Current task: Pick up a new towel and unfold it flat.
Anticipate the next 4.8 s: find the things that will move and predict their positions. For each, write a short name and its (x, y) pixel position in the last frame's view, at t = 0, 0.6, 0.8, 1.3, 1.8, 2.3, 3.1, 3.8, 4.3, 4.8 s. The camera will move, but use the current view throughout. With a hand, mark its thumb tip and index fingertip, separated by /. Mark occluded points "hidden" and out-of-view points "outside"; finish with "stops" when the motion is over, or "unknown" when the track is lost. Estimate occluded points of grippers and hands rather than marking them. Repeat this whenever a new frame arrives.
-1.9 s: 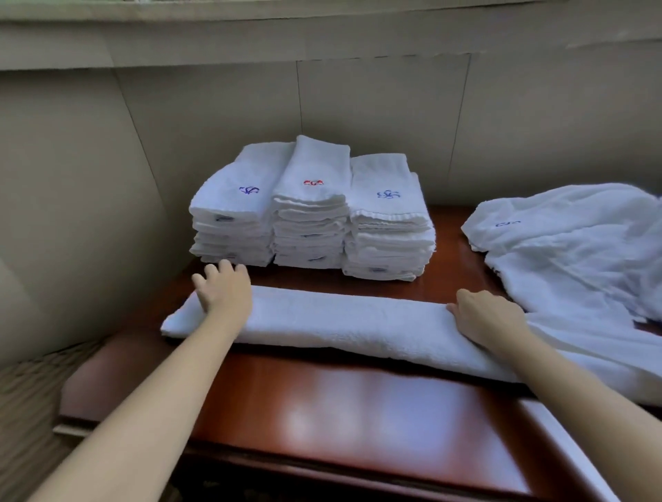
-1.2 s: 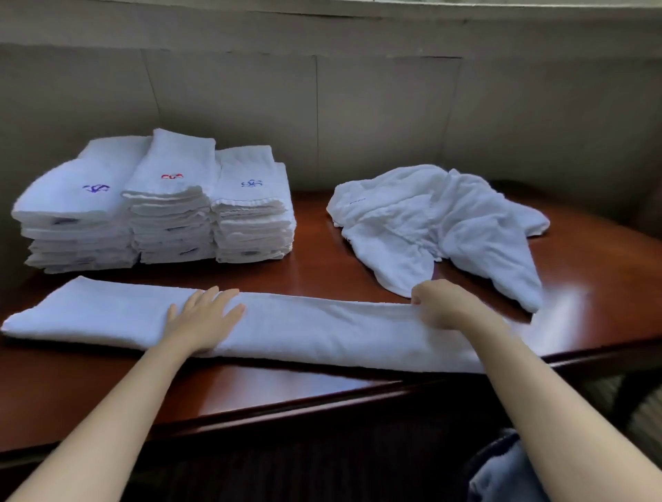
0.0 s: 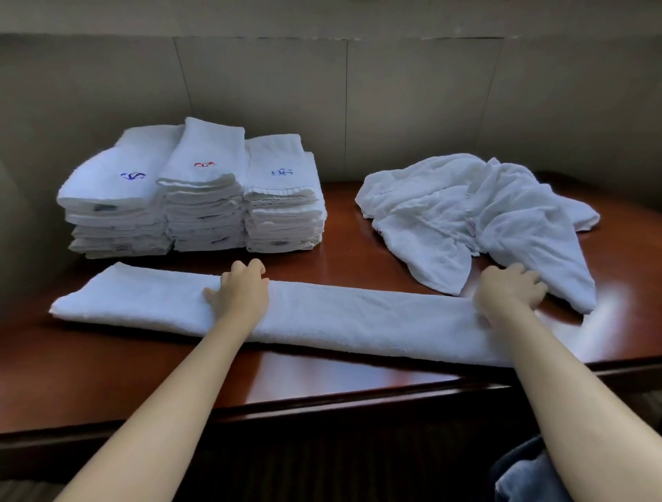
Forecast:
white towel with red flower: (316, 316) (335, 319) (342, 319) (363, 317) (425, 307) (407, 317) (396, 320) (360, 351) (353, 365) (342, 326)
left hand: (258, 274)/(260, 273) (95, 294)/(62, 321) (116, 289)/(101, 293) (327, 328)/(335, 309) (306, 310)/(307, 265) (283, 310)/(312, 279) (318, 295)/(316, 302) (300, 271)/(271, 251) (316, 332)/(325, 283) (307, 298)/(311, 236)
right hand: (493, 295)/(499, 281) (280, 320)/(275, 298) (278, 322)/(277, 299) (352, 272)/(351, 282) (505, 276)/(503, 258) (504, 318)/(489, 296) (426, 322)/(415, 296) (385, 339)/(384, 316) (384, 329)/(362, 299) (372, 301)/(361, 244)

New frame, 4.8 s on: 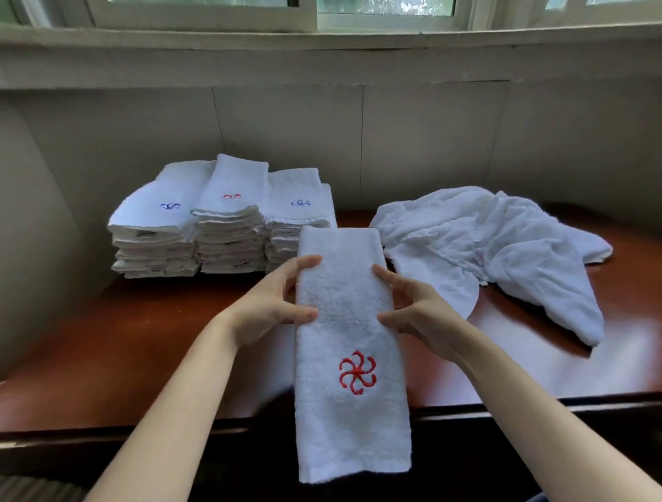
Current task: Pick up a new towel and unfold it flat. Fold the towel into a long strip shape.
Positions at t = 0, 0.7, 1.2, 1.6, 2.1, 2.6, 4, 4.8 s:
white towel with red flower: (349, 347) (294, 188) (297, 194) (296, 188) stops
white towel with red flower: (538, 259) hidden hidden hidden hidden (540, 258) (475, 324) (440, 310)
left hand: (318, 319)/(323, 263) (279, 192)/(264, 184) (280, 194)/(273, 179) (275, 191)/(281, 182) (289, 238)/(292, 201) (394, 287)/(401, 271) (425, 255)/(427, 256) (335, 267)/(342, 268)
right hand: (377, 324)/(368, 271) (307, 179)/(310, 181) (304, 190)/(304, 171) (304, 188)/(316, 175) (330, 240)/(322, 213) (469, 281)/(469, 262) (501, 278)/(504, 302) (490, 292)/(505, 291)

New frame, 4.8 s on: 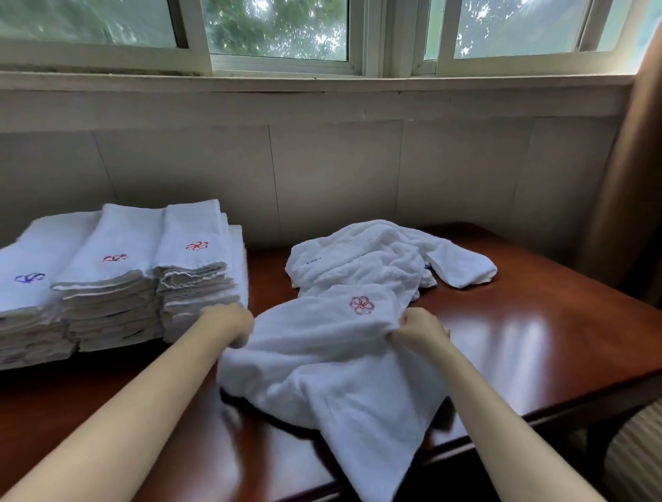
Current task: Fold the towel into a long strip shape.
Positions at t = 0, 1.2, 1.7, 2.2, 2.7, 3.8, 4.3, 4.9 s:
white towel with red flower: (341, 367) (216, 480) (180, 426) (216, 313) (128, 294) (200, 447) (211, 449) (203, 459)
left hand: (236, 329)/(249, 325) (245, 348)/(255, 346) (120, 186)/(130, 178) outside outside (75, 423)/(75, 417) (61, 413)/(45, 394) (208, 392)/(206, 367)
right hand: (392, 334)/(403, 333) (245, 309)/(241, 312) (225, 440)/(218, 428) (357, 209)/(359, 210) (310, 161)/(312, 166) (252, 382)/(255, 356) (349, 342)/(356, 337) (292, 384)/(309, 384)

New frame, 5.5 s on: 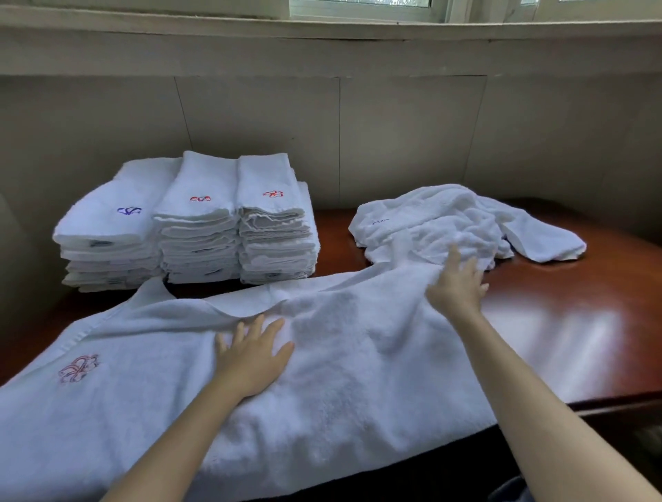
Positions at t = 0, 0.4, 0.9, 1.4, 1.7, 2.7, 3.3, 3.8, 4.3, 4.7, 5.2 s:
white towel with red flower: (290, 378) (282, 383) (272, 387) (268, 337) (271, 350) (278, 362) (277, 372) (309, 370) (322, 363) (320, 368) (318, 367)
left hand: (290, 340)/(282, 316) (203, 325)/(200, 290) (187, 330)/(208, 326) (97, 242)/(101, 239) (55, 280)/(73, 277) (135, 356)/(122, 339) (300, 347)/(300, 329) (347, 321)/(335, 320) (354, 312)/(345, 302) (360, 319)/(355, 301) (363, 332)/(355, 306)
right hand: (433, 287)/(454, 248) (366, 323)/(373, 319) (375, 282)/(368, 281) (386, 214)/(381, 207) (387, 251)/(379, 236) (403, 318)/(401, 330) (435, 287)/(453, 284) (514, 319)/(511, 315) (440, 272)/(461, 287) (505, 256)/(497, 266) (497, 300)/(500, 280)

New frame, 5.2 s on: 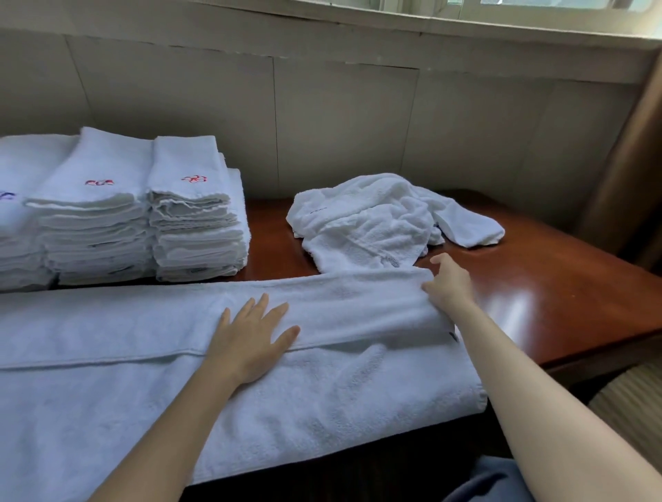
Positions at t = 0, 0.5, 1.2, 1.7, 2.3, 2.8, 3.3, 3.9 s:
white towel with red flower: (248, 367) (213, 375) (178, 371) (188, 371) (187, 386) (143, 361) (187, 320) (218, 333)
left hand: (295, 325)/(288, 299) (161, 324)/(148, 308) outside (31, 347)/(3, 341) (64, 475)/(101, 429) outside outside (190, 309)/(187, 294)
right hand: (428, 284)/(431, 264) (295, 310)/(303, 310) (201, 357)/(175, 344) (178, 395)/(166, 348) (229, 493)/(220, 419) (248, 339)/(273, 350) (264, 275)/(279, 284) (271, 304)/(294, 310)

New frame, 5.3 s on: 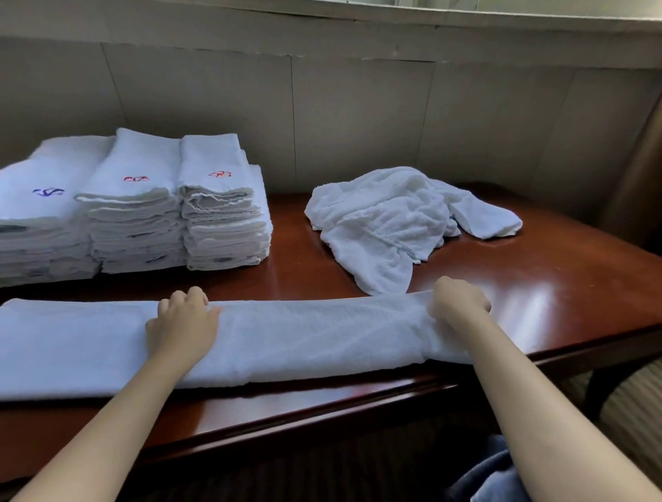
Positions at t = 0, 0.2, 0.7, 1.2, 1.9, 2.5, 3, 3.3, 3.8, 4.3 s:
white towel with red flower: (243, 342) (245, 342) (236, 330) (237, 329) (248, 328) (248, 325) (240, 326) (245, 325) (315, 316) (346, 309)
left hand: (213, 303)/(201, 304) (220, 308)/(202, 304) (193, 297)/(179, 294) (225, 323)/(206, 303) (122, 320)/(144, 303) (148, 294)/(139, 281) outside outside (240, 301)/(239, 272) (255, 294)/(242, 310)
right hand: (447, 304)/(444, 297) (438, 296)/(435, 287) (430, 281)/(462, 274) (446, 283)/(456, 266) (249, 303)/(261, 294) (196, 302)/(208, 290) (160, 346)/(152, 317) (166, 334)/(167, 320) (285, 287)/(287, 290) (420, 281)/(428, 278)

